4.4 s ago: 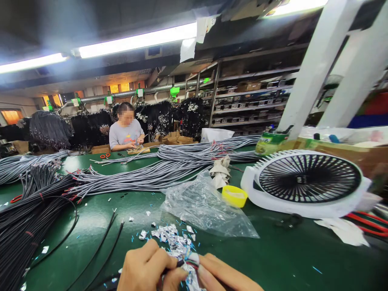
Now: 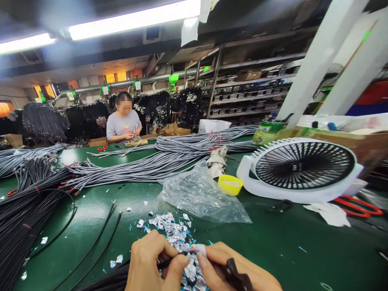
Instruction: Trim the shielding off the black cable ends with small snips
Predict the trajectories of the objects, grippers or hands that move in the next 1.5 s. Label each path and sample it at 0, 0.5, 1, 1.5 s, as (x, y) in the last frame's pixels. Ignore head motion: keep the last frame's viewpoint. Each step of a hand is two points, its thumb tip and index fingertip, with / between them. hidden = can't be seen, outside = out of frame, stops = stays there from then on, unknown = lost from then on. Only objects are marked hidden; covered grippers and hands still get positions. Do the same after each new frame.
black cable: (170, 260) (162, 260) (158, 257) (153, 253)
black cable: (108, 244) (108, 244) (115, 238) (120, 235)
left hand: (178, 252)/(172, 271) (176, 247)/(173, 266) (137, 216)/(141, 224) (127, 228)/(126, 225)

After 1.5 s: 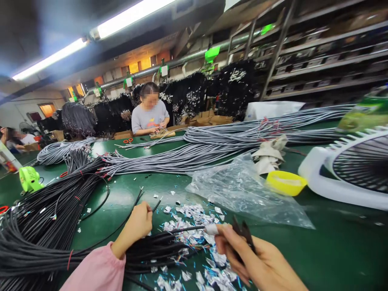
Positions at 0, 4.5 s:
small black snips: (244, 239) (232, 235)
black cable: (149, 214) (166, 238)
left hand: (155, 210)/(154, 208) (175, 235)/(182, 248)
right hand: (211, 220)/(216, 253) (192, 222)/(198, 241)

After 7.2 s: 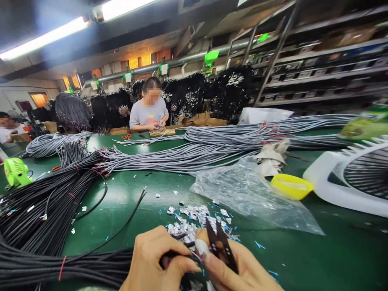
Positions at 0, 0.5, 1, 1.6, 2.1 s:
small black snips: hidden (224, 246) (249, 250) (258, 249) (232, 276)
black cable: (175, 255) (180, 255) (194, 243) (193, 245) (190, 246)
left hand: (192, 253)/(193, 267) (196, 254)/(190, 265) (195, 250)/(186, 270) (193, 247)/(190, 272) (199, 251)/(186, 272)

